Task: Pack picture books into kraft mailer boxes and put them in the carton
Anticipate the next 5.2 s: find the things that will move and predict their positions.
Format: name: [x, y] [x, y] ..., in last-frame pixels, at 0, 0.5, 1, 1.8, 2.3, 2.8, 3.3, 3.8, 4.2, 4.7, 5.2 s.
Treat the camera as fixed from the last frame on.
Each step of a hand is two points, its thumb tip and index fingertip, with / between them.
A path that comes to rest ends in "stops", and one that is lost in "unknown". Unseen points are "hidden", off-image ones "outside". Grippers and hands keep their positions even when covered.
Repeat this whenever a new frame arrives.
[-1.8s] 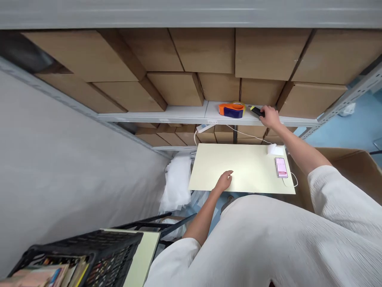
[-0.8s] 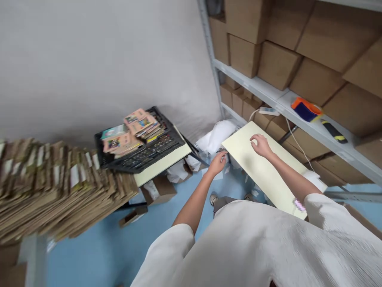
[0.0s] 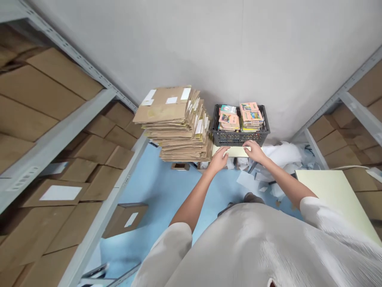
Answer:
small pink picture book: [252, 116] [252, 116] [249, 118] [294, 156] [329, 213] [339, 224] [338, 213] [332, 210] stops
left hand: [226, 154]/[232, 148] [221, 138]/[224, 133] [234, 126]/[240, 122] [290, 152]/[293, 155] [328, 205]/[329, 208] [339, 213]/[337, 217] [329, 202]/[333, 208] [320, 207]/[325, 212] [320, 206]/[326, 211] [320, 207]/[327, 212] [316, 206]/[323, 211]
right hand: [245, 149]/[243, 148] [237, 128]/[234, 128] [249, 123]/[245, 121] [296, 158]/[292, 156] [335, 220]/[330, 215] [347, 234]/[340, 227] [336, 222]/[331, 217] [328, 220]/[330, 216] [329, 219]/[332, 218] [325, 215]/[326, 215] [331, 215]/[329, 215]

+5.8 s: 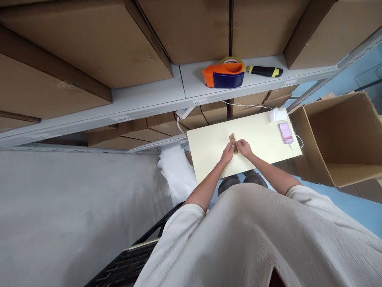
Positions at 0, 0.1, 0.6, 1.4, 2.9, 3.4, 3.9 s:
small pink picture book: [233, 143] [233, 144] [226, 146] [230, 146] [233, 144] [227, 144] [220, 143]
left hand: [233, 146]/[233, 141] [229, 143]/[229, 140] [224, 151]/[223, 144] [226, 155]/[225, 146] [229, 146]/[228, 141] [227, 155]/[227, 148] [223, 162]/[224, 150]
right hand: [237, 142]/[237, 145] [236, 141]/[234, 146] [233, 148]/[231, 150] [233, 150]/[234, 147] [234, 144]/[235, 146] [234, 154]/[231, 152] [233, 159]/[226, 150]

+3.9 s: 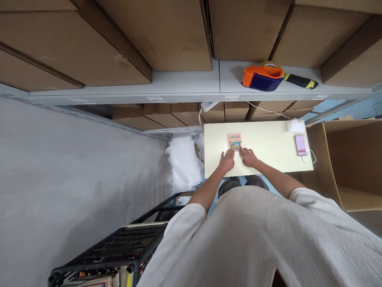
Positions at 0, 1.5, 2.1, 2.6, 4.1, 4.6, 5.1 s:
small pink picture book: [235, 142] [213, 134] stops
black and yellow utility knife: [301, 81] [301, 81] [301, 81] [298, 81] [290, 149] [294, 152] [294, 152]
left hand: [233, 161]/[236, 150] [214, 155]/[213, 141] [234, 160]/[236, 149] [252, 156]/[253, 147] [258, 164]/[260, 158] [254, 159]/[257, 153] [242, 159]/[244, 152]
right hand: [243, 161]/[238, 150] [230, 155]/[224, 144] [249, 152]/[246, 144] [299, 84]/[300, 80] [288, 155]/[286, 151] [287, 123]/[284, 116] [268, 91]/[266, 74]

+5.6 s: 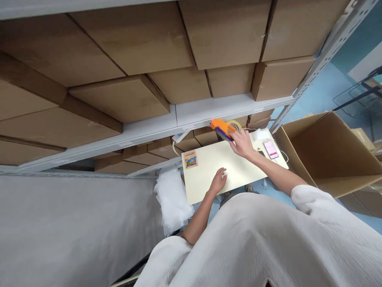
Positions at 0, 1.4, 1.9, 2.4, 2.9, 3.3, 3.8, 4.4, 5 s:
orange and blue tape dispenser: [225, 129] [255, 155] [255, 158] stops
thin white foam wrap sheet: hidden hidden hidden hidden hidden hidden [184, 198] [177, 199] [171, 196]
left hand: [225, 175]/[227, 170] [231, 178]/[231, 172] [198, 208]/[197, 199] [175, 227]/[172, 219] [175, 213]/[173, 208] [180, 206]/[179, 203] [182, 206]/[183, 202] [169, 202]/[168, 196] [161, 201]/[159, 191]
right hand: [229, 141]/[228, 135] [242, 158]/[241, 156] [206, 184]/[205, 181] [178, 205]/[178, 203] [175, 194]/[176, 194] [182, 194]/[183, 193] [184, 196]/[185, 195] [175, 200]/[173, 196] [170, 186]/[167, 186]

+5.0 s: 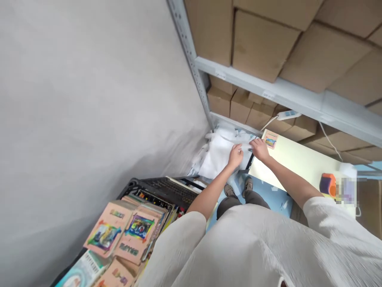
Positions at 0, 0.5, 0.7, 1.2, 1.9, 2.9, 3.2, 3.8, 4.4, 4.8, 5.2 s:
small pink picture book: [270, 140] [270, 140] [270, 140] [270, 140] [270, 140] [268, 139] [268, 139] [277, 143] [289, 168] [286, 169] [286, 169]
thin white foam wrap sheet: [246, 154] [272, 170] [275, 172] [275, 172] [273, 170] [269, 174] [269, 174] [269, 174] [269, 174] [269, 174] [281, 176]
left hand: [240, 151]/[243, 143] [270, 172]/[275, 169] [273, 174]/[277, 170] [274, 179]/[276, 174] [273, 177]/[273, 174] [263, 150]/[264, 144] [263, 149]/[264, 144] [269, 148]/[273, 146] [279, 175]/[283, 171] [278, 178]/[281, 172] [279, 180]/[280, 172]
right hand: [253, 147]/[249, 145] [288, 174]/[281, 171] [294, 180]/[288, 177] [298, 183]/[291, 179] [292, 183]/[288, 179] [268, 150]/[266, 146] [267, 151]/[266, 147] [277, 150]/[276, 149] [292, 176]/[291, 176] [289, 177]/[286, 177] [297, 180]/[298, 177]

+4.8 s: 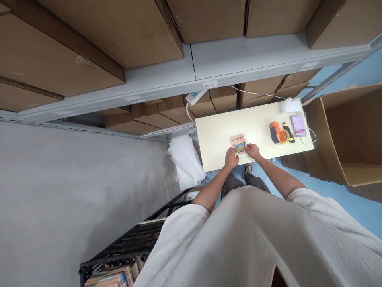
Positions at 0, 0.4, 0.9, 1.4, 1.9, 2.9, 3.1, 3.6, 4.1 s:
small pink picture book: [238, 144] [239, 144] [239, 144] [239, 143] [238, 141] [235, 142] [230, 143] [226, 147] [227, 148]
thin white foam wrap sheet: [237, 150] [248, 146] [247, 139] [239, 141] [237, 140] [234, 140] [230, 141] stops
left hand: [236, 157]/[237, 149] [238, 158]/[237, 148] [239, 158]/[238, 148] [236, 157]/[237, 147] [237, 153]/[241, 146] [239, 146]/[237, 147] [231, 149]/[229, 148] [222, 151]/[222, 149] [223, 155]/[225, 151]
right hand: [246, 149]/[245, 149] [255, 146]/[256, 142] [252, 146]/[253, 142] [244, 150]/[242, 145] [245, 152]/[239, 147] [241, 136]/[239, 145] [234, 139]/[233, 146] [230, 151]/[229, 152] [234, 153]/[235, 148]

